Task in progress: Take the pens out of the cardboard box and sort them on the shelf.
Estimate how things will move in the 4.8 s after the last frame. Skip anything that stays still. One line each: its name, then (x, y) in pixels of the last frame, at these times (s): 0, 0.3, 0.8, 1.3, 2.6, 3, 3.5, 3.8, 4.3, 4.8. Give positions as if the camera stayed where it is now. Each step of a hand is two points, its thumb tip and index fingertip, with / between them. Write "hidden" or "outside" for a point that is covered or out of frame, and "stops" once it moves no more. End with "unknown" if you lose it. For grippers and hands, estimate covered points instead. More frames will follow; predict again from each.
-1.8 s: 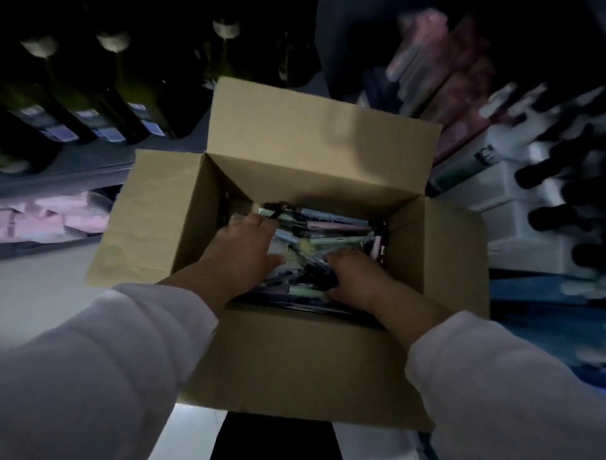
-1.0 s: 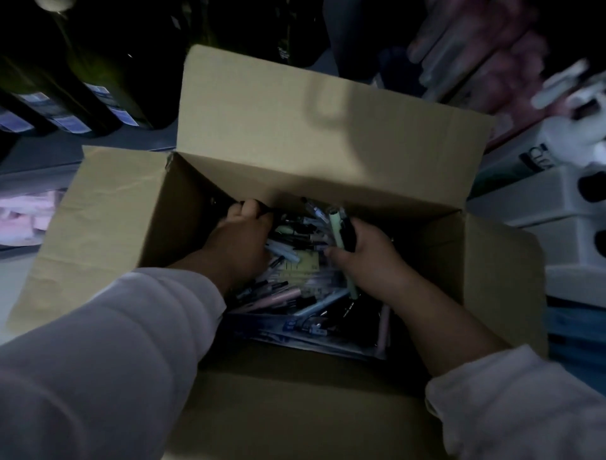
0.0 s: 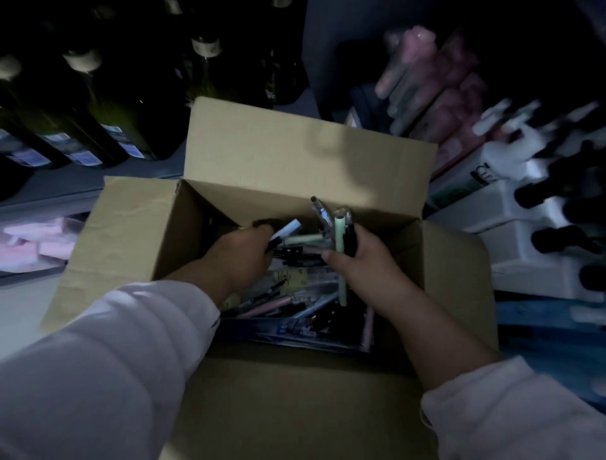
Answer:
pastel green pen: (303, 239) (308, 178) outside hidden hidden hidden hidden hidden hidden hidden
pastel blue pen: (282, 234) (268, 195) hidden hidden hidden hidden hidden hidden hidden hidden
pastel green pen: (341, 254) (369, 237) hidden hidden hidden hidden hidden hidden hidden hidden
black click pen: (350, 242) (382, 238) hidden hidden hidden hidden hidden hidden hidden hidden
clear gel pen: (323, 216) (355, 189) outside hidden hidden hidden hidden hidden hidden hidden
left hand: (273, 247)/(272, 230) (293, 217)/(295, 220) unknown
right hand: (320, 248)/(321, 232) (339, 221)/(345, 203) unknown

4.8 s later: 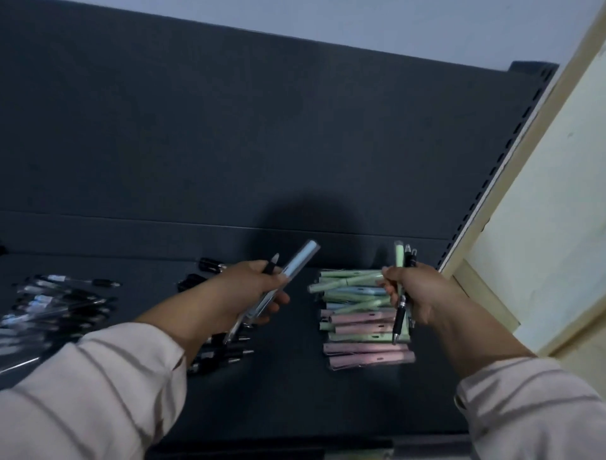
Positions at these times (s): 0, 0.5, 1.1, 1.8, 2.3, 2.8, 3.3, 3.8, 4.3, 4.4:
pastel green pen: (348, 282) (377, 304) (377, 304) (377, 304) (377, 304) (377, 304) hidden hidden hidden hidden
pastel blue pen: (286, 275) (333, 284) (362, 270) hidden hidden (374, 276) hidden hidden hidden hidden
pastel green pen: (401, 277) (417, 276) (412, 265) (399, 287) (374, 280) (374, 287) hidden hidden hidden hidden
clear pen with black grip: (252, 298) (304, 307) (313, 282) (343, 277) (315, 291) (347, 281) (348, 279) (309, 282) (166, 303) (140, 309)
black click pen: (402, 299) (417, 286) (414, 285) (413, 293) (426, 291) (414, 283) (390, 289) (349, 294) (218, 288) (206, 290)
clear pen with black grip: hidden hidden hidden hidden (408, 280) (402, 271) (367, 280) (315, 281) (174, 301) (147, 306)
left hand: (286, 275)/(288, 276) (324, 283)/(329, 285) (327, 258)/(337, 262) (372, 251)/(367, 257) (341, 279)/(338, 273) (352, 261)/(361, 266) (357, 274)/(358, 268) (319, 283)/(320, 277) (169, 304)/(174, 301) (143, 312)/(144, 313)
right hand: (382, 272)/(382, 275) (393, 266)/(398, 270) (390, 263)/(388, 263) (377, 286)/(370, 279) (392, 283)/(388, 281) (385, 257)/(382, 264) (361, 265)/(361, 265) (338, 287)/(325, 270) (238, 305)/(213, 302) (228, 308)/(203, 293)

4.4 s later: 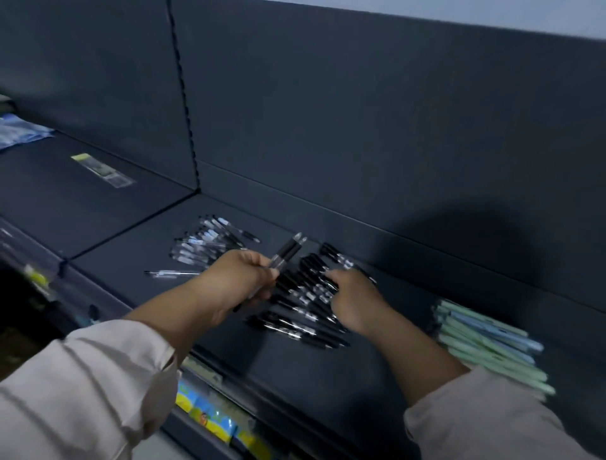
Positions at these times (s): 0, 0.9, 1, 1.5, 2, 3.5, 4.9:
clear pen with black grip: (275, 267) (199, 242) (200, 242) hidden hidden hidden hidden
clear pen with black grip: (280, 267) (199, 247) (199, 248) hidden hidden hidden hidden
left hand: (275, 271)/(276, 272) (176, 248)/(184, 233) (176, 250)/(182, 233) (90, 261)/(85, 229) outside outside outside
right hand: (338, 298)/(320, 274) (227, 251)/(222, 246) (228, 253)/(225, 248) (129, 243)/(136, 220) outside outside outside

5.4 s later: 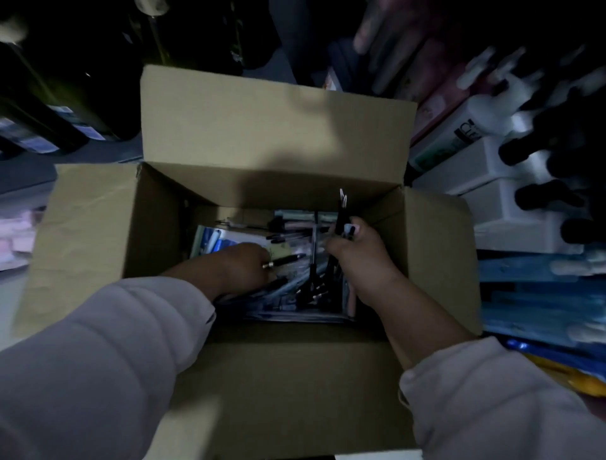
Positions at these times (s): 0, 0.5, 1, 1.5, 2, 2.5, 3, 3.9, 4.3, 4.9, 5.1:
black pen with silver tip: (282, 261) (258, 277) (277, 202) hidden hidden hidden hidden hidden hidden hidden hidden
black click pen: (342, 213) (338, 222) (411, 155) hidden hidden hidden hidden hidden hidden hidden hidden
left hand: (273, 269)/(266, 269) (260, 307)/(262, 298) (301, 224)/(297, 238) unknown
right hand: (328, 239)/(329, 234) (319, 245)/(323, 240) (356, 183)/(370, 186) unknown

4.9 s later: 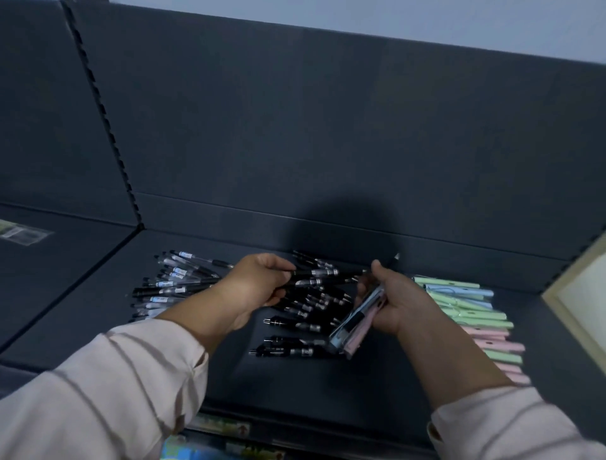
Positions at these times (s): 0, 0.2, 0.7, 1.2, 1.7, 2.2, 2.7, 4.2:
pair of black click pens: (317, 277) (325, 288) (327, 288) hidden hidden hidden hidden hidden
blue and pink pastel pens: (359, 321) (376, 327) (358, 314) (305, 316) (255, 319) (257, 321) (257, 329) (248, 309)
clear pen with black grip: (355, 318) (373, 323) (354, 312) (296, 283) (184, 287) (199, 279) hidden hidden
black click pen: (384, 271) (406, 279) (384, 261) (325, 258) (300, 259) (277, 260) (277, 265) (274, 254)
left hand: (288, 274)/(296, 270) (291, 284)/(300, 281) (314, 274)/(307, 273) (282, 290)/(279, 296) (163, 296)/(168, 289) (189, 275)/(198, 264) (195, 286)/(197, 282) (223, 273)/(212, 282)
right hand: (365, 262)/(364, 273) (384, 271)/(383, 281) (369, 253)/(364, 265) (302, 243)/(305, 270) (258, 265)/(256, 274) (261, 261)/(252, 269) (261, 272)/(253, 279) (260, 250)/(252, 258)

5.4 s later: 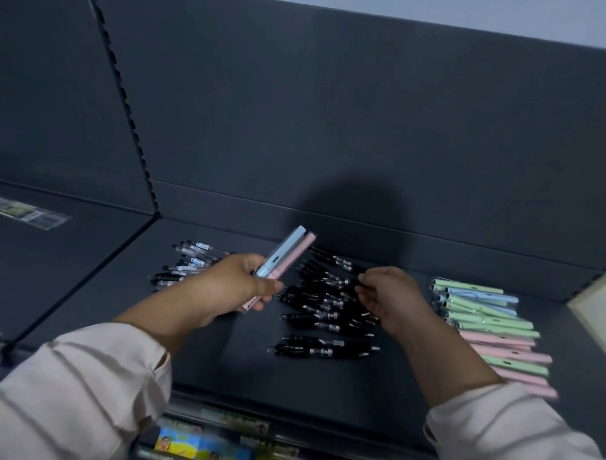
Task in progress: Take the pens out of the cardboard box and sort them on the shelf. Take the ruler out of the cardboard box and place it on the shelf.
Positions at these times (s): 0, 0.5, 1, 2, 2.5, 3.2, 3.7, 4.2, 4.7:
blue and pink pastel pens: (281, 264) (270, 256) (330, 278) (483, 294) hidden hidden hidden hidden hidden
black click pen: (331, 281) (319, 276) hidden hidden hidden hidden hidden hidden hidden
left hand: (283, 286)/(281, 281) (271, 280)/(271, 272) (327, 305)/(327, 299) (470, 290)/(453, 268) (388, 283)/(380, 247) outside unknown
right hand: (358, 278)/(364, 273) (358, 282)/(353, 272) (360, 254)/(353, 245) (517, 288)/(512, 292) (432, 266)/(430, 248) outside outside outside outside

